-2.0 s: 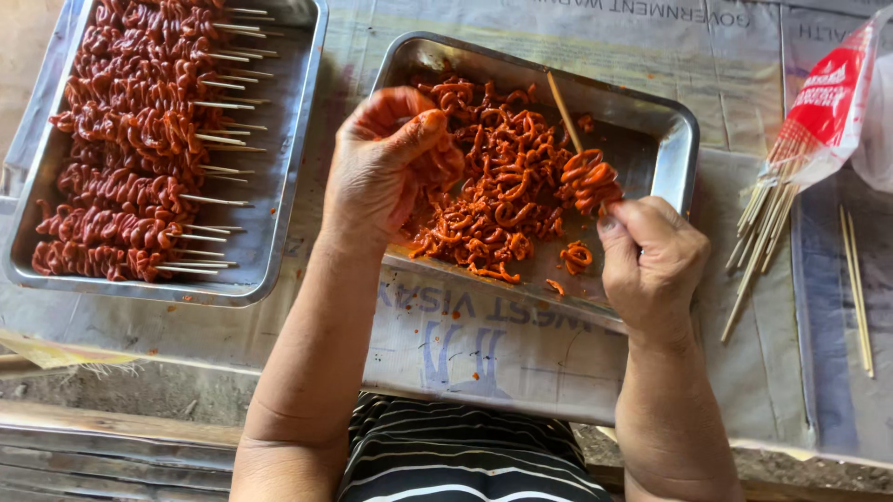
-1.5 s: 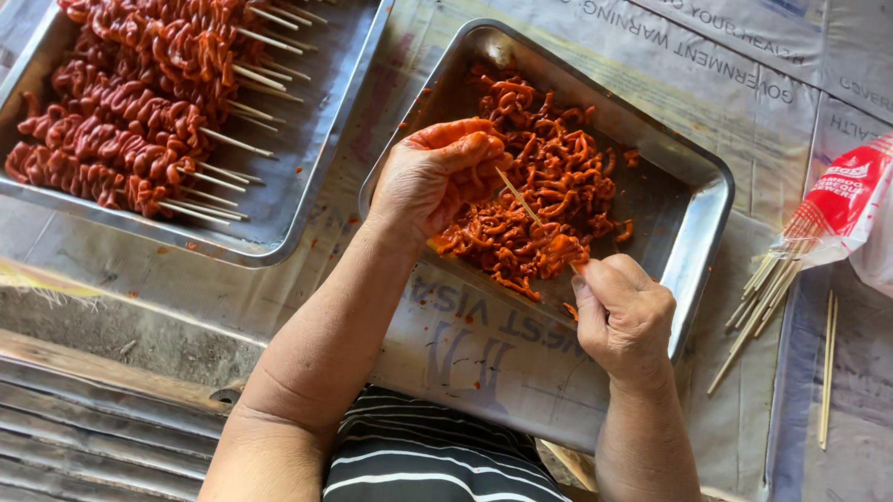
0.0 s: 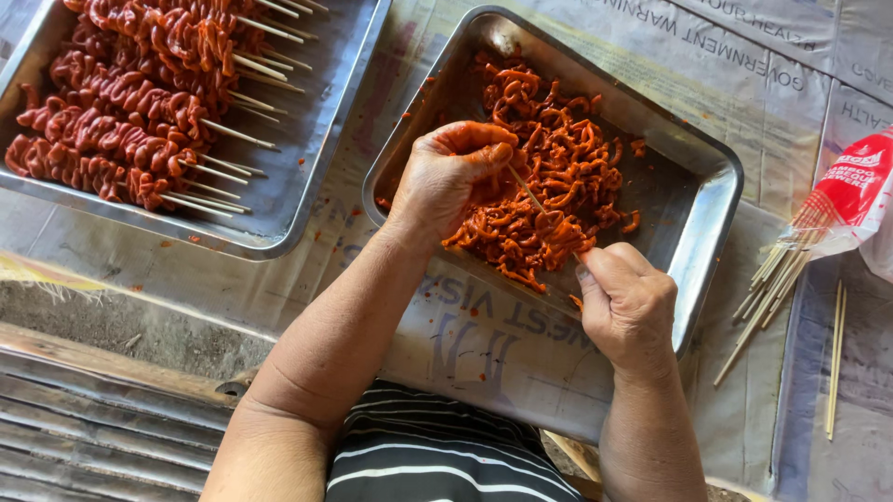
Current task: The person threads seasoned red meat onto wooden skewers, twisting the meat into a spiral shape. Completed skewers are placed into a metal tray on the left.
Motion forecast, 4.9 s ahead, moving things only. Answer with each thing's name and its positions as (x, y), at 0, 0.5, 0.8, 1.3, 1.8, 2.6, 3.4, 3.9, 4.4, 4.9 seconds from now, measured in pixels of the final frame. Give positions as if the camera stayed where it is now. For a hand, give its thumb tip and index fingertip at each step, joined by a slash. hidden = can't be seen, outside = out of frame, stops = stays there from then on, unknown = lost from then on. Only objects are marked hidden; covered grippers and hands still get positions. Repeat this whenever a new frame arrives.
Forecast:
wooden skewer with coiled red meat: (558, 230) (558, 230) (560, 228) (563, 229) (581, 218) (564, 235) (562, 227) (565, 227) (560, 229) (559, 232)
strand of seasoned red meat: (498, 167) (507, 168) (506, 162) (509, 165) (519, 177) (512, 159) (520, 157) (521, 153) (508, 154) (508, 160)
left hand: (507, 145)/(510, 135) (512, 147)/(515, 138) (501, 137)/(503, 131) (507, 142)/(511, 134) (521, 142)/(534, 165) (500, 136)/(506, 129) (509, 139)/(518, 127) (503, 148)/(518, 129) (496, 134)/(502, 117) (501, 138)/(505, 119)

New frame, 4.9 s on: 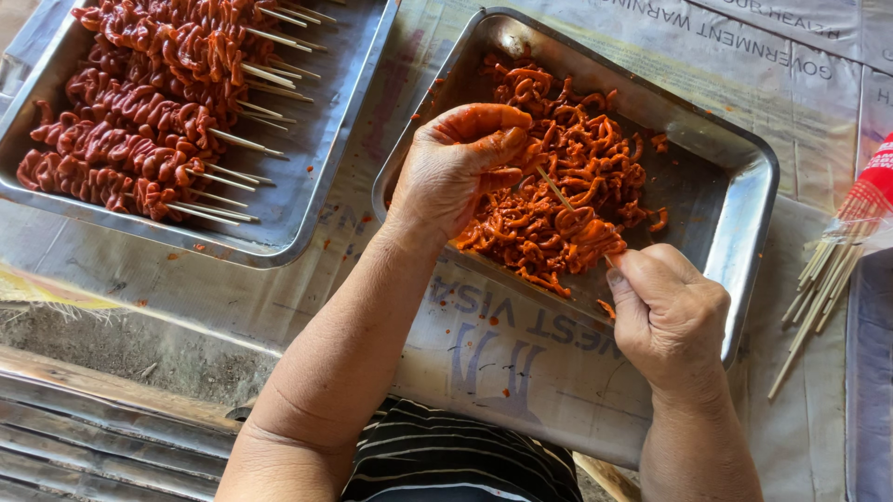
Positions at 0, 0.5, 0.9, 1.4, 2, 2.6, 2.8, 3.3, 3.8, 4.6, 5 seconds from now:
wooden skewer with coiled red meat: (586, 229) (585, 230) (583, 229) (586, 221) (598, 208) (593, 195) (592, 195) (592, 211) (621, 208) (732, 197) (728, 204)
strand of seasoned red meat: (525, 156) (525, 157) (532, 159) (554, 185) (591, 194) (585, 186) (585, 186) (583, 197) hidden hidden hidden
left hand: (515, 133)/(518, 114) (517, 132)/(517, 119) (521, 137)/(524, 122) (550, 157)/(563, 153) (590, 200)/(599, 186) (604, 215)/(608, 187) (593, 207)/(602, 177) (580, 190)/(595, 191) (549, 168)/(550, 132) (486, 225)/(495, 217) (545, 174)/(544, 163)
right hand: (613, 265)/(619, 268) (615, 268)/(619, 267) (608, 267)/(611, 264) (608, 266)/(609, 260) (617, 260)/(619, 245) (633, 262)/(628, 251) (626, 259)/(628, 255) (616, 261)/(620, 254) (655, 254)/(651, 245) (733, 246)/(735, 246) (736, 253)/(734, 250)

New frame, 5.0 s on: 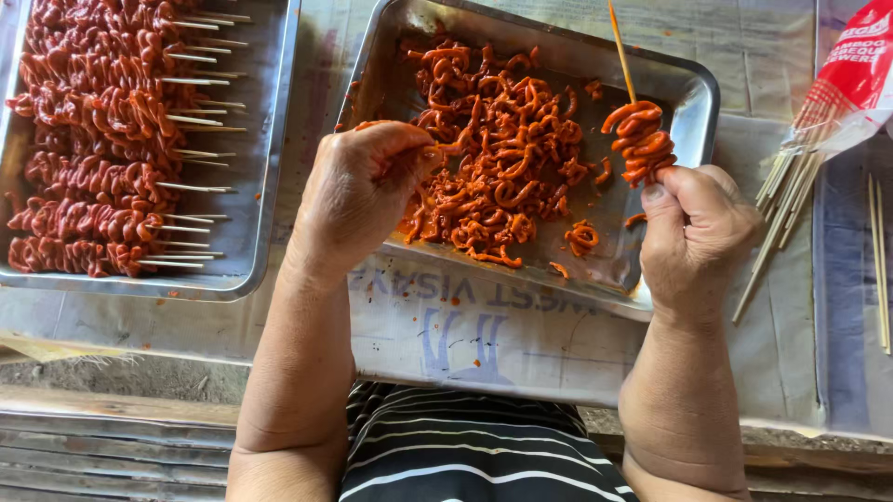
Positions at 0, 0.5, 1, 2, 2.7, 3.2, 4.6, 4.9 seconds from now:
wooden skewer with coiled red meat: (640, 137) (615, 138) (544, 192) (586, 151) (638, 146) (646, 149) (512, 194) (515, 192)
long strand of seasoned red meat: hidden hidden hidden hidden hidden (568, 128) (414, 135) (421, 131)
left hand: (436, 154)/(434, 143) (435, 126)/(440, 92) (418, 143)/(417, 128) (408, 114)/(392, 90) (459, 127)/(442, 94) (575, 140)/(588, 137) (400, 96)/(408, 85) (417, 102)/(422, 90)
right hand: (656, 185)/(654, 183) (637, 195)/(637, 189) (575, 225)/(576, 224) (608, 194)/(610, 194) (657, 190)/(657, 193) (665, 193)/(665, 191) (550, 224)/(549, 225) (550, 222)/(551, 220)

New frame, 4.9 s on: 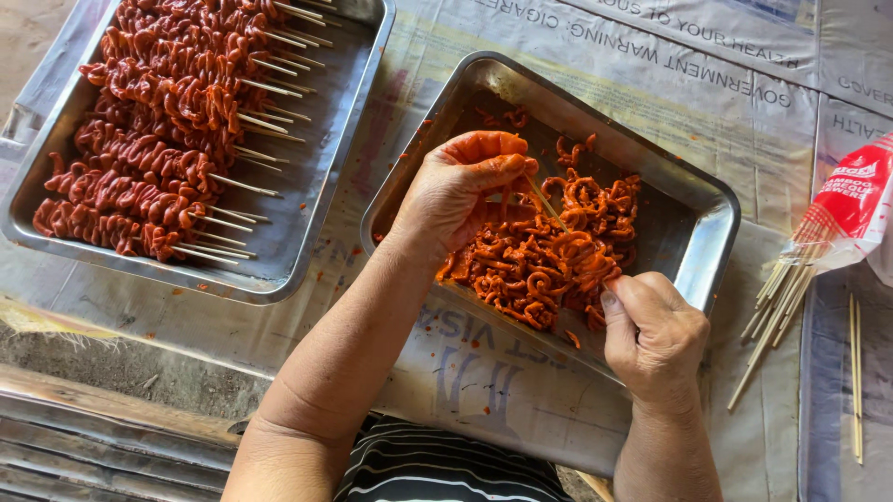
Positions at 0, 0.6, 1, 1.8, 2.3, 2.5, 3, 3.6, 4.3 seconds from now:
long strand of seasoned red meat: (509, 181) (538, 190) (540, 174) (540, 167) (528, 173) (529, 174) (528, 174) (525, 176) (530, 184)
left hand: (515, 155)/(519, 146) (538, 175)/(544, 150) (514, 164)/(529, 179) (522, 164)/(536, 155) (515, 154)/(529, 162) (520, 157)/(532, 169) (514, 146)/(516, 142) (514, 157)/(515, 143) (528, 165)/(527, 153)

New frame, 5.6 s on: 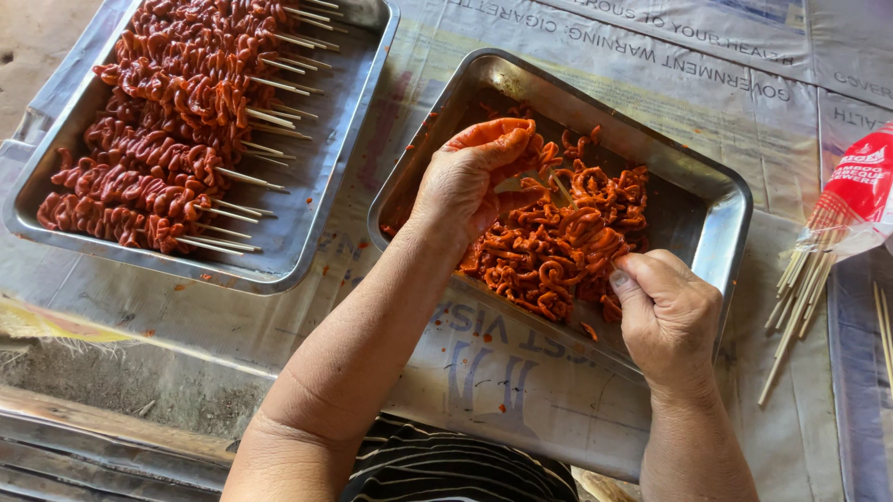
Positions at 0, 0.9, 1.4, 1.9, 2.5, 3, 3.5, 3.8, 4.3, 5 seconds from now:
wooden skewer with coiled red meat: (590, 230) (596, 236) (592, 233) (593, 232) (595, 227) (590, 230) (612, 218) (594, 222) (589, 230) (592, 236)
long strand of seasoned red meat: (537, 151) (545, 156) (527, 155) (534, 155) (549, 148) (549, 157) (574, 141) (553, 148) (543, 151) (538, 160)
left hand: (517, 132)/(522, 125) (512, 125)/(521, 105) (510, 126)/(518, 124) (521, 140)/(525, 129) (541, 143)/(552, 137) (539, 138)/(553, 138) (537, 146)/(540, 158) (518, 136)/(537, 129) (505, 130)/(507, 120) (518, 150)/(518, 141)

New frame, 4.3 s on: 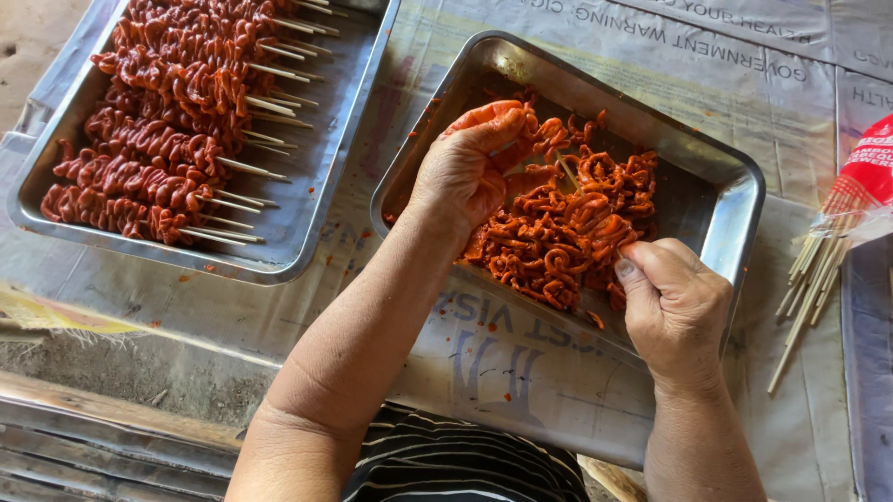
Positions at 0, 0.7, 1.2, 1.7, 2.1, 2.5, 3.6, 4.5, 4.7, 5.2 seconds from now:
long strand of seasoned red meat: (548, 135) (544, 145) (544, 145) (549, 157) (554, 148) (553, 145) (538, 152) (540, 155) (551, 146) (558, 156)
left hand: (510, 114)/(512, 103) (523, 135)/(523, 125) (525, 128)/(525, 121) (535, 153)/(541, 143) (544, 141)/(546, 94) (530, 143)/(544, 130) (527, 125)/(526, 114) (534, 131)/(527, 123) (527, 126)/(539, 123) (543, 137)/(553, 134)

